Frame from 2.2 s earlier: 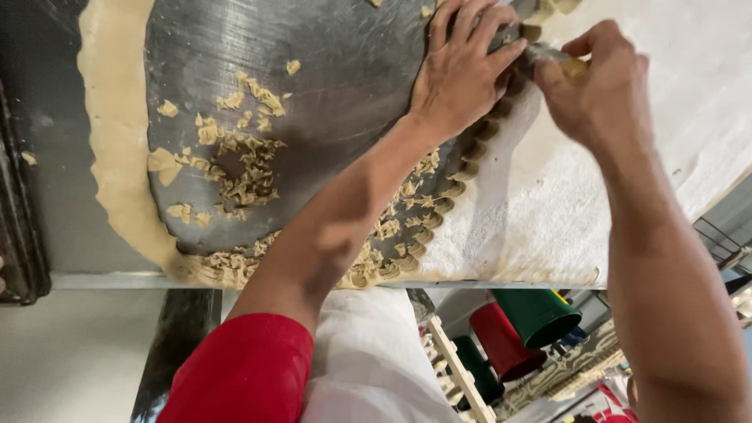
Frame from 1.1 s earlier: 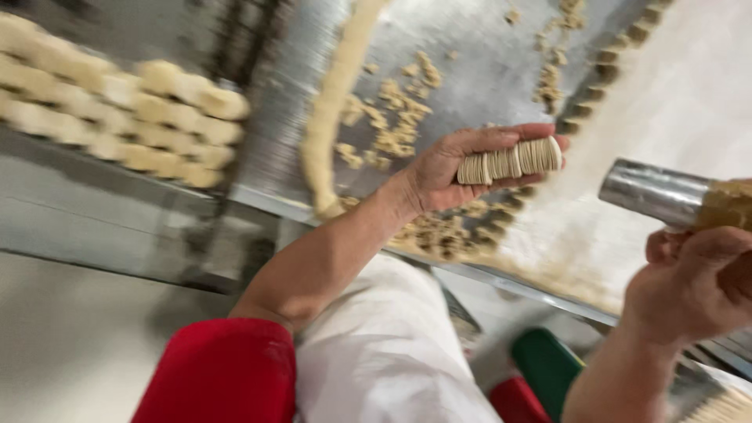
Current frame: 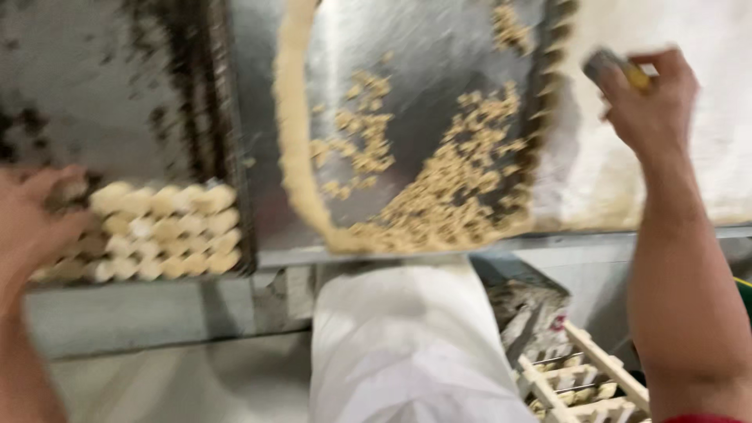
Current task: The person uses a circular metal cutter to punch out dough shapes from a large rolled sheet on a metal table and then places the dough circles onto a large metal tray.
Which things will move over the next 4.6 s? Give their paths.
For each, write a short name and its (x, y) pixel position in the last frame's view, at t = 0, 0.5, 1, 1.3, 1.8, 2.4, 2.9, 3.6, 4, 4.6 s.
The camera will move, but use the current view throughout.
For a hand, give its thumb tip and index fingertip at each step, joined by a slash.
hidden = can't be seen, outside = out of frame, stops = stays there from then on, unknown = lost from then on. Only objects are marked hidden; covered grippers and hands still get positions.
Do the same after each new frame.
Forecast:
metal tube dough cutter with yellow grip: (616, 71) outside (567, 64) (555, 121) (577, 239) (546, 210) (556, 207) (522, 197) (485, 245) (574, 186)
stack of dough circles: hidden hidden hidden hidden hidden hidden hidden hidden (448, 245) (446, 190)
left hand: (84, 209)/(77, 179) (463, 36)/(469, 24) outside (540, 124)/(540, 113) (528, 220)/(538, 205) (515, 221)/(513, 206) (521, 212)/(528, 189) (503, 204)/(499, 177) (466, 210)/(492, 210) (432, 168)/(472, 154)
right hand: (610, 72)/(631, 62) outside outside (549, 139)/(551, 106) (601, 237)/(579, 224) (539, 212)/(555, 200) (542, 214)/(552, 197) (532, 200)/(531, 190) (491, 263)/(503, 237) (581, 198)/(585, 164)

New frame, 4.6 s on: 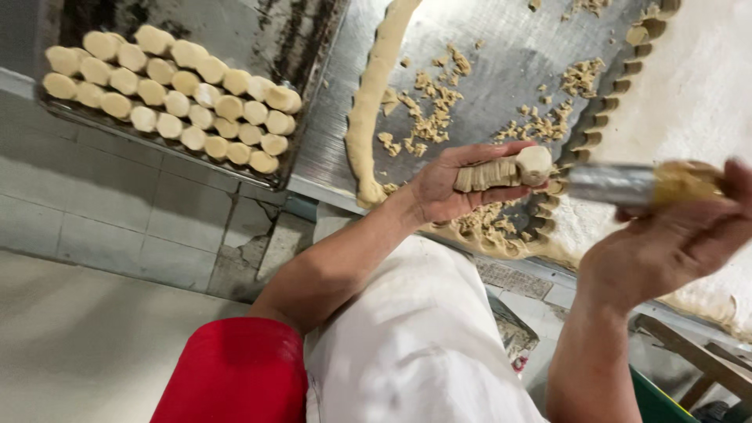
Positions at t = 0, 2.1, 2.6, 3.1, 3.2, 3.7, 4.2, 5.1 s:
metal tube dough cutter with yellow grip: (640, 184) (568, 233) (563, 219) (583, 215) (580, 211) (567, 214) (571, 193) (621, 191)
left hand: (500, 145)/(538, 147) (262, 93)/(261, 81) (531, 220)/(540, 210) (546, 204)/(571, 196) (546, 204)/(557, 192) (545, 198)/(546, 196) (555, 193)/(551, 190) (475, 133)/(505, 129)
right hand: (647, 193)/(655, 168) (574, 235)/(582, 233) (563, 219)/(576, 220) (587, 217)/(598, 214) (584, 210)/(595, 208) (562, 213)/(573, 204) (580, 191)/(594, 193) (634, 214)/(669, 189)

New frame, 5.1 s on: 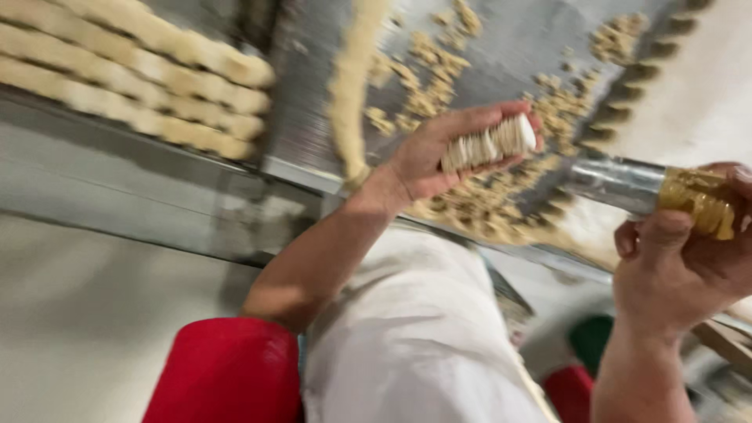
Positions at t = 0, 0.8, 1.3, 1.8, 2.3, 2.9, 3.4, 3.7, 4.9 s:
metal tube dough cutter with yellow grip: (652, 192) (577, 225) (628, 170) (612, 156) (642, 150) (643, 142) (631, 123) (614, 126) hidden
stack of dough circles: (489, 143) (187, 24) hidden hidden hidden hidden hidden hidden hidden
left hand: (484, 112)/(521, 106) (192, 46)/(203, 16) (459, 103)/(452, 111) (579, 159)/(586, 147) (591, 140)/(619, 129) (587, 134)/(615, 124) (598, 131)/(605, 117) (603, 122)/(611, 103) (148, 11)/outside
right hand: (664, 222)/(712, 194) (563, 221)/(595, 221) (625, 168)/(639, 166) (608, 152)/(618, 150) (643, 153)/(660, 150) (637, 139)/(650, 132) (633, 116)/(640, 118) (604, 140)/(612, 130) unknown

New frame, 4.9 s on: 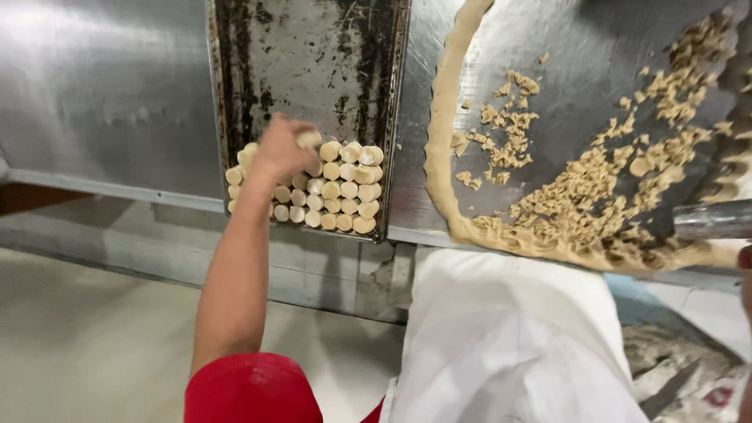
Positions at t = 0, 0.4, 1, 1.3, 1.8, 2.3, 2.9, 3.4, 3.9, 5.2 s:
metal tube dough cutter with yellow grip: hidden outside outside outside outside outside outside (643, 166) outside outside
stack of dough circles: (308, 141) (279, 145) hidden hidden hidden hidden hidden hidden hidden hidden
stack of dough circles: hidden hidden hidden hidden hidden hidden hidden (584, 167) (458, 97) hidden
left hand: (307, 156)/(309, 125) (276, 160)/(284, 137) (519, 117)/(520, 104) (747, 96)/outside (746, 78)/outside outside outside (580, 180)/(631, 131) (476, 109)/(477, 71) outside

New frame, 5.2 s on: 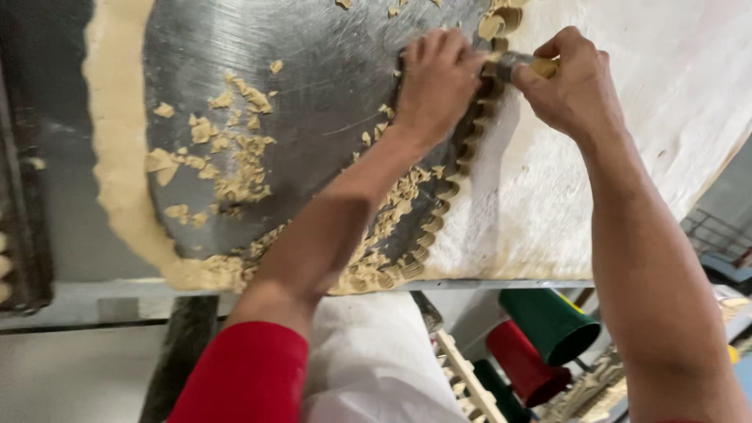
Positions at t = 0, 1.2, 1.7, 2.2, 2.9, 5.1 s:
metal tube dough cutter with yellow grip: (519, 66) (521, 48) (548, 28) (534, 91) (496, 275) (463, 302)
left hand: (478, 66)/(487, 50) (483, 63)/(484, 51) (499, 25)/(529, 3) (476, 19)/outside (391, 182)/(431, 189) unknown
right hand: (520, 69)/(542, 59) (517, 48)/(528, 40) (548, 23)/(568, 15) (520, 44)/(513, 36) (512, 329)/(554, 275) (458, 306)/(469, 297)

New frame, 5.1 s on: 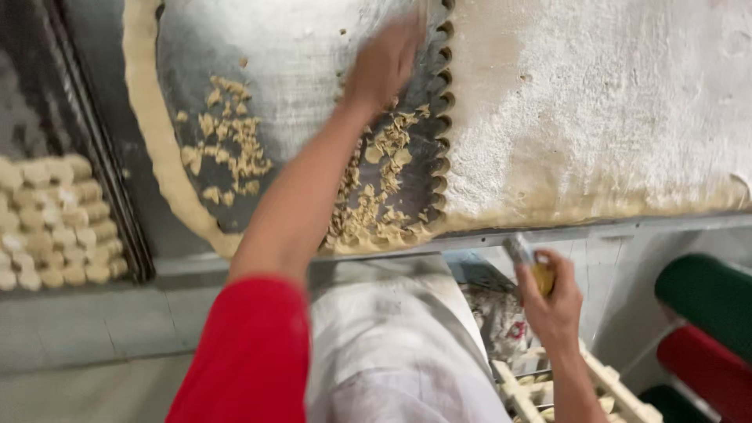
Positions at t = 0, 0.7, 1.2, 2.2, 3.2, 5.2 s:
metal tube dough cutter with yellow grip: (530, 263) (478, 204) (475, 205) (478, 193) (449, 189) hidden
right hand: (523, 268)/(538, 256) (470, 206)/(490, 191) (473, 206)/(481, 188) (473, 192)/(483, 179) (442, 194)/(445, 178) unknown

